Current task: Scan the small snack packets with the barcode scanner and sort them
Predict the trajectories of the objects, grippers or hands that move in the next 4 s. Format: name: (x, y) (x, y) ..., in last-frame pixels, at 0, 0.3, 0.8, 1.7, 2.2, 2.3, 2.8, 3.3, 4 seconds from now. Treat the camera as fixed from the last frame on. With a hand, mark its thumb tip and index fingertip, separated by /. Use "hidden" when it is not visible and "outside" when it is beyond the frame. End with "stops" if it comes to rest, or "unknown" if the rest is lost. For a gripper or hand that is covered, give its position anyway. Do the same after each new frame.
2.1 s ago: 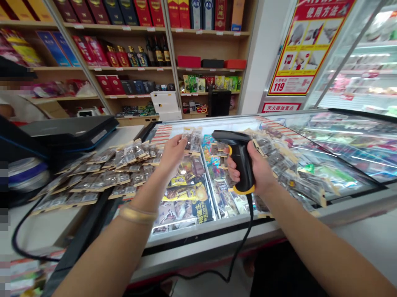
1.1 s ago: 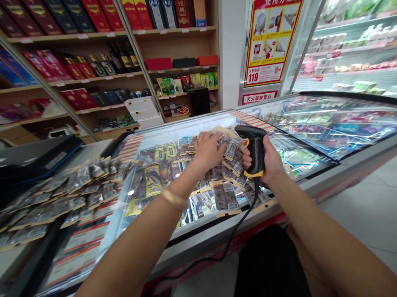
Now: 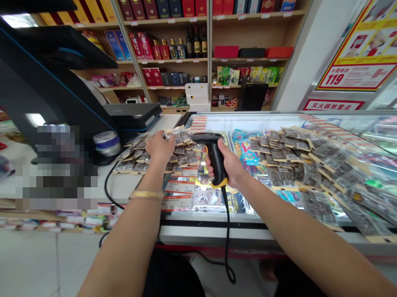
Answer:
black and yellow barcode scanner: (214, 155) (216, 160) (228, 157) (264, 166) (271, 160) (290, 152) (369, 151) (361, 145) (230, 159)
small clear snack packet: (176, 134) (176, 136) (191, 139) (225, 143) (229, 141) (238, 134) (304, 134) hidden hidden
left hand: (173, 136)/(165, 133) (182, 142)/(169, 131) (192, 138)/(190, 135) (224, 142)/(222, 139) (226, 137)/(224, 134) (237, 130)/(234, 125) (298, 134)/(294, 128) (261, 126)/(261, 121) (191, 143)/(184, 134)
right hand: (219, 134)/(202, 148) (218, 141)/(203, 155) (233, 136)/(215, 150) (264, 145)/(251, 160) (276, 142)/(257, 151) (299, 134)/(276, 144) (389, 136)/(353, 143) (387, 119)/(338, 136) (230, 138)/(217, 154)

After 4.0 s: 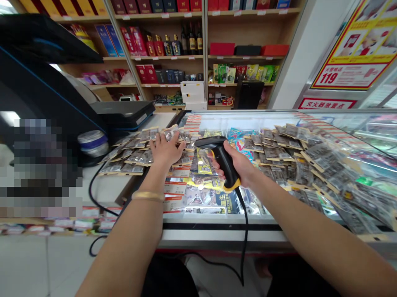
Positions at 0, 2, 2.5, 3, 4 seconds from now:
black and yellow barcode scanner: (222, 159) (247, 171) (281, 159) (380, 151) (230, 142)
small clear snack packet: (179, 139) (211, 147) (229, 139) (302, 132) hidden
left hand: (184, 143)/(177, 134) (213, 148)/(210, 151) (226, 135)/(228, 135) (300, 128)/(298, 119) (173, 126)/(172, 123)
right hand: (223, 138)/(209, 154) (245, 151)/(233, 166) (289, 137)/(265, 150) outside/(359, 142) (237, 124)/(217, 135)

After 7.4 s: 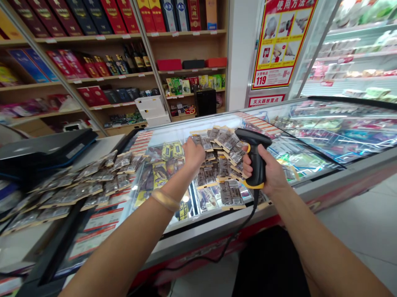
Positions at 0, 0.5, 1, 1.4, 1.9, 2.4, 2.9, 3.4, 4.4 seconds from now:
black and yellow barcode scanner: (256, 154) (250, 150) (242, 146) (242, 148) (210, 150) (137, 181) (149, 183) (149, 183) (180, 179)
small clear snack packet: hidden (210, 145) (210, 150) (207, 159) stops
small clear snack packet: hidden hidden hidden hidden hidden hidden (98, 173) (101, 169) (153, 161)
right hand: (256, 144)/(245, 150) (249, 140)/(241, 148) (239, 133)/(234, 142) (238, 135)/(234, 145) (206, 137)/(202, 147) (122, 169)/(127, 180) (139, 174)/(137, 182) (140, 173)/(138, 182) (169, 169)/(174, 178)

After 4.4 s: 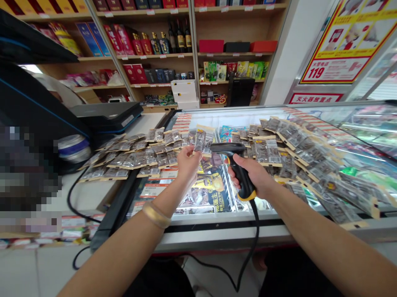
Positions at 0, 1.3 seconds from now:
black and yellow barcode scanner: (238, 167) (369, 151)
small clear snack packet: (202, 141) (291, 133)
left hand: (203, 152)/(195, 148) (282, 138)/(285, 127)
right hand: (228, 153)/(229, 163) (378, 133)/(348, 143)

